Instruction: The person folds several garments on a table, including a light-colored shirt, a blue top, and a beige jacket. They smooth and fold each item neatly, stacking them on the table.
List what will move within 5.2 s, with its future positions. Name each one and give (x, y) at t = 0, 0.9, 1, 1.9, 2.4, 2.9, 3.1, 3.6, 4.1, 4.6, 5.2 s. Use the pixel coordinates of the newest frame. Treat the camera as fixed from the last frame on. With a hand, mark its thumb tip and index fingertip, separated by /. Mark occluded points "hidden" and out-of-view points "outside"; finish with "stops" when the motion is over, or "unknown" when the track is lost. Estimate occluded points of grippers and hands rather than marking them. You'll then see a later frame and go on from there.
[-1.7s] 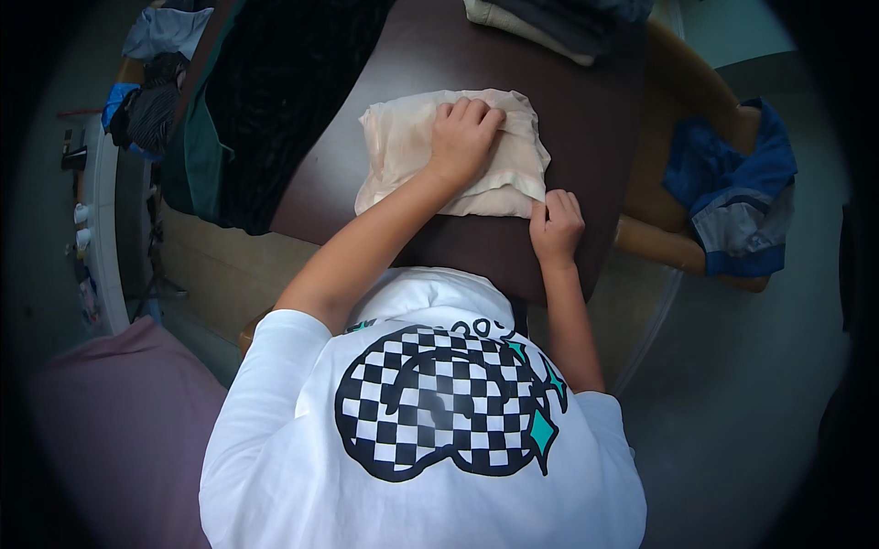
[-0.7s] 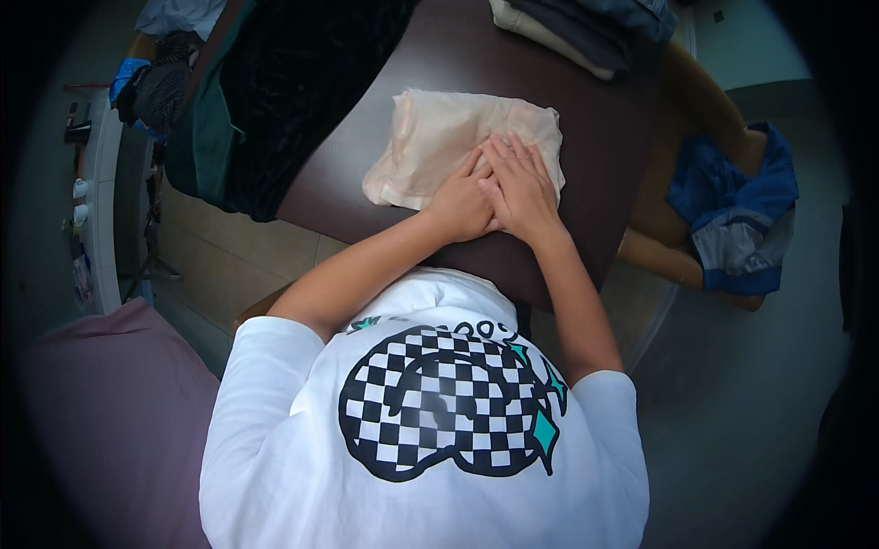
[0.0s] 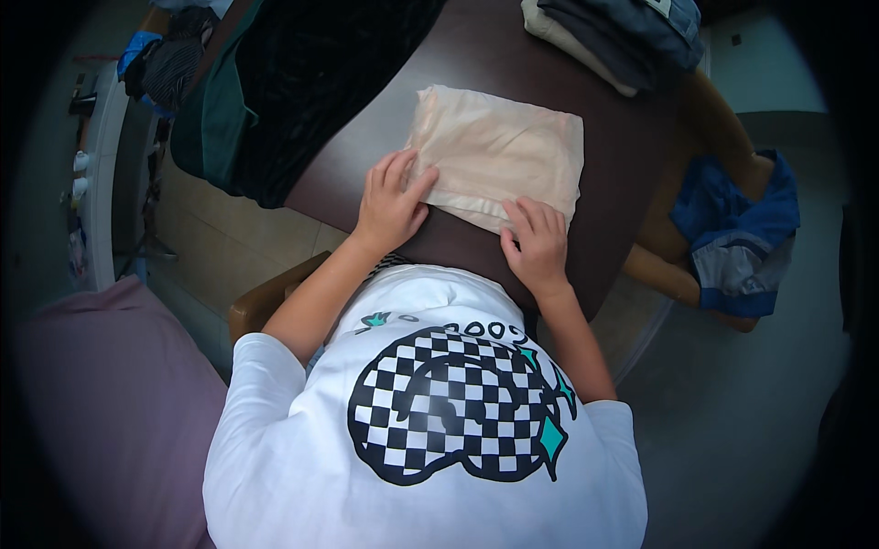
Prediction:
folded pale peach shirt: (494, 158) (481, 170) (478, 170) (463, 181) (466, 182) (468, 192) (533, 122) outside outside (580, 56) (580, 56)
left hand: (420, 200)/(432, 172) (409, 172)/(397, 173) (401, 172)/(391, 175) (417, 216)/(417, 187) (422, 170)/(405, 128) (428, 191)/(424, 181) (485, 98)/(482, 85) (636, 5)/outside (602, 52)/(598, 26) (424, 260)/(421, 263) (362, 362)/(367, 366)
right hand: (510, 228)/(511, 203) (439, 222)/(421, 199) (447, 223)/(433, 199) (497, 231)/(505, 207) (517, 192)/(547, 160) (524, 212)/(525, 198) (615, 152)/(617, 134) (654, 25)/(669, 4) (643, 52)/(643, 38) (417, 254)/(409, 256) (406, 280)/(405, 280)

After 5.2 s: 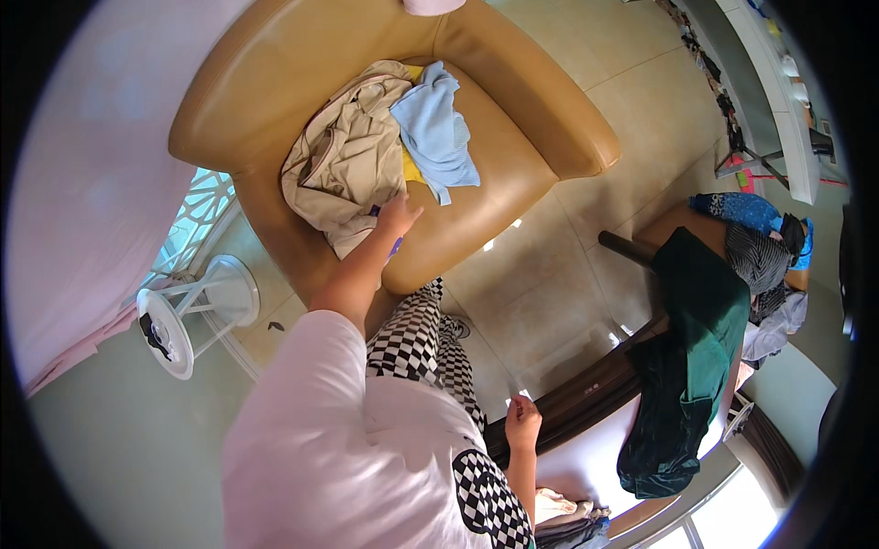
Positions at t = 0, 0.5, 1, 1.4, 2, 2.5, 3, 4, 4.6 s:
folded pale peach shirt: (555, 508) (555, 508) (555, 508) (555, 508) (524, 502) (539, 516) stops
light blue ribbed sleeveless top: (435, 132) (488, 181) (590, 387) (598, 494) (611, 531) (579, 509) (569, 490) (599, 534) (590, 476)
left hand: (421, 209)/(408, 202) (500, 249)/(503, 236) (524, 386)/(548, 357) (573, 486)/(590, 468) (592, 529)/(604, 529) (561, 504)/(573, 503) (542, 495)/(550, 486) (656, 523)/(662, 518) (646, 435)/(650, 424)
right hand: (514, 404)/(514, 400) (519, 326)/(510, 317) (565, 407)/(586, 369) (565, 506)/(578, 476) (495, 493)/(518, 505) (527, 501)/(540, 511) (536, 493)/(547, 488) (518, 536)/(528, 538) (538, 500)/(543, 498)

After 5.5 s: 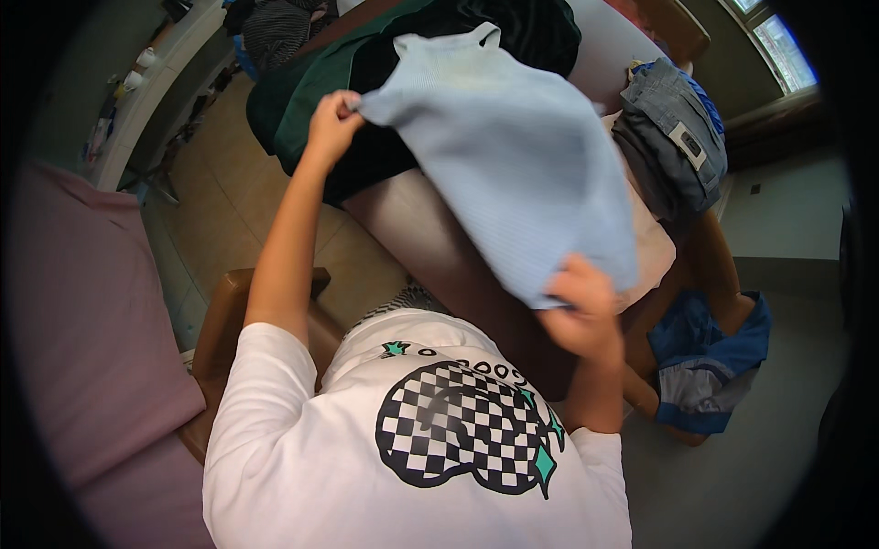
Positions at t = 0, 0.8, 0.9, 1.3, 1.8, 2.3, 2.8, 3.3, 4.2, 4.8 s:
light blue ribbed sleeveless top: (515, 165) (471, 191) (471, 192) (468, 193) (478, 182) (484, 186) (490, 180) (508, 208) (500, 287) (517, 273)
left hand: (363, 114)/(357, 103) (405, 246)/(399, 239) (388, 251)/(383, 241) (413, 265)/(408, 258) (485, 284)/(485, 260) (405, 177)/(419, 147) (410, 142)/(414, 134) (532, 125)/(539, 118) (483, 223)/(481, 212) (509, 198)/(515, 189)
right hand: (543, 297)/(535, 281) (554, 276)/(567, 270) (556, 280)/(566, 277) (562, 284)/(568, 276) (458, 304)/(489, 262) (531, 284)/(518, 287) (518, 282)/(528, 280) (550, 307)/(569, 301) (586, 342)/(596, 337) (602, 335)/(604, 337)

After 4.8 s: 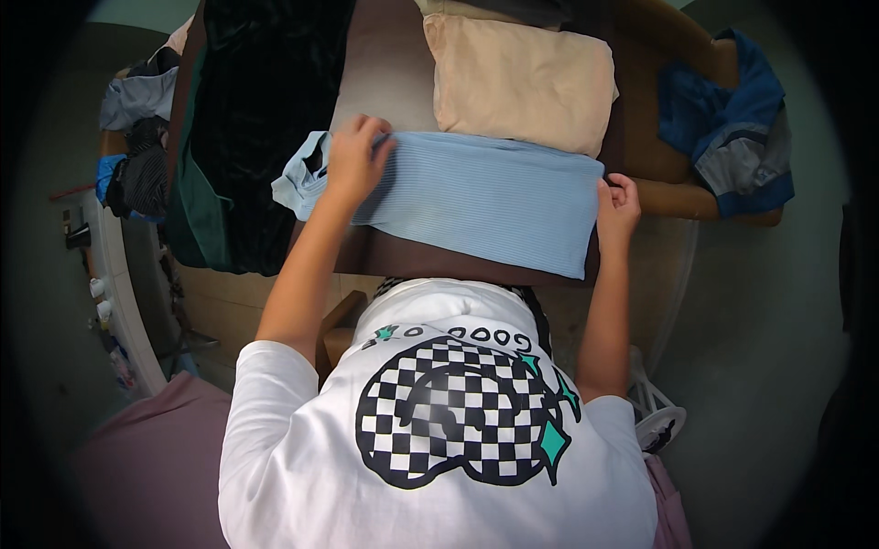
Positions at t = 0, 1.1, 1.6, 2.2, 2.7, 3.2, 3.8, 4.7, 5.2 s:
light blue ribbed sleeveless top: (460, 196) (463, 208) (442, 203) (454, 199) (460, 196) (456, 197) (427, 197) (398, 203) (380, 221)
left hand: (389, 143)/(385, 131) (354, 233)/(337, 215) (329, 237)/(325, 225) (416, 171)/(401, 158) (426, 137)/(411, 124) (351, 188)/(327, 176) (303, 211)/(304, 208) (300, 198)/(292, 184) (298, 211)/(299, 190)
right hand: (598, 181)/(603, 179) (543, 201)/(544, 186) (488, 169)/(489, 156) (525, 178)/(526, 171) (551, 166)/(561, 147) (607, 179)/(618, 164) (369, 187)/(352, 178) (343, 201)/(336, 191) (324, 208)/(310, 198)

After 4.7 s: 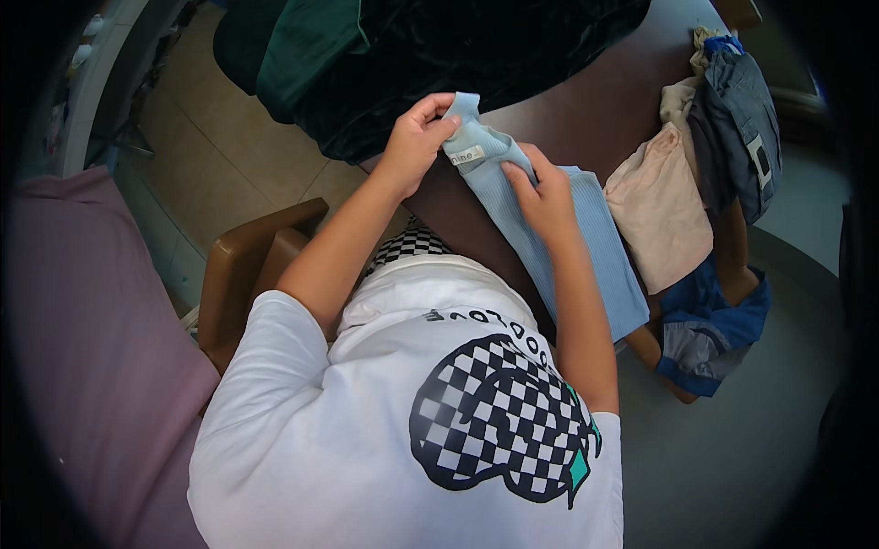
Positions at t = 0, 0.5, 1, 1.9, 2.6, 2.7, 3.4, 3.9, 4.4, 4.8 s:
light blue ribbed sleeveless top: (556, 226) (541, 233) (534, 222) (563, 232) (550, 233) (554, 237) (558, 237) (548, 226) (555, 231) (561, 235)
left hand: (464, 125)/(460, 101) (461, 139)/(466, 115) (459, 132)/(449, 101) (477, 164)/(454, 130) (501, 184)/(506, 163) (540, 243)/(552, 238) (584, 326)/(610, 311) (552, 277)/(569, 270) (457, 145)/(429, 125) (497, 171)/(490, 146)
right hand: (505, 172)/(504, 156) (498, 168)/(493, 145) (523, 130)/(531, 100) (590, 290)/(606, 280) (581, 334)/(599, 335) (583, 337)/(601, 336) (574, 349)/(581, 351) (572, 338)/(575, 337) (602, 323)/(599, 314) (600, 325)/(603, 315)

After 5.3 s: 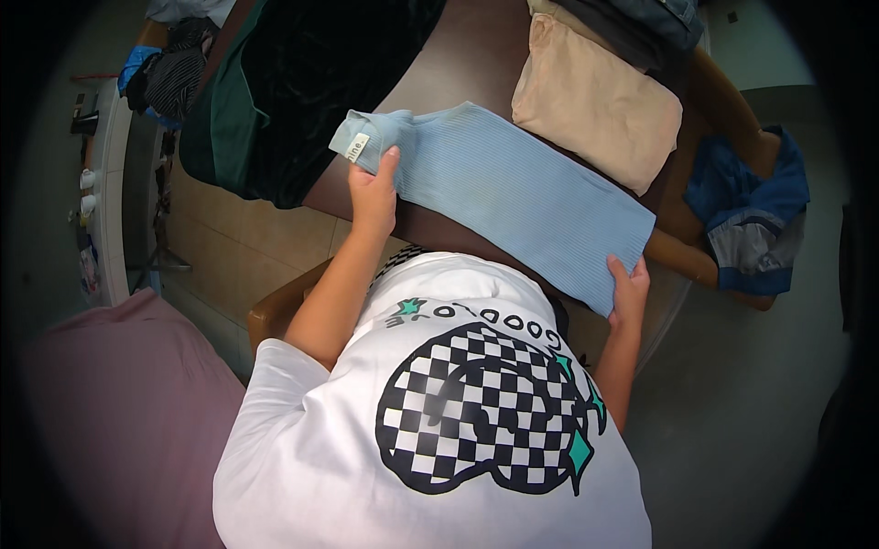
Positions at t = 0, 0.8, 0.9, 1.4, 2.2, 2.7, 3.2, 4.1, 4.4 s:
light blue ribbed sleeveless top: (505, 183) (505, 185) (507, 186) (499, 179) (498, 174) (498, 174) (484, 172) (485, 168) (455, 174)
left hand: (395, 150)/(385, 132) (452, 181)/(445, 164) (463, 187)/(457, 167) (461, 179)/(452, 159) (458, 177)/(453, 159) (457, 181)/(452, 159) (376, 155)/(375, 129) (396, 187)/(419, 159) (386, 234)/(396, 197)
right hand: (611, 256)/(618, 240) (546, 225)/(556, 194) (554, 225)/(563, 194) (520, 205)/(529, 167) (504, 195)/(514, 162) (498, 191)/(506, 168) (500, 196)/(504, 172) (498, 243)/(492, 207) (489, 227)/(480, 216)

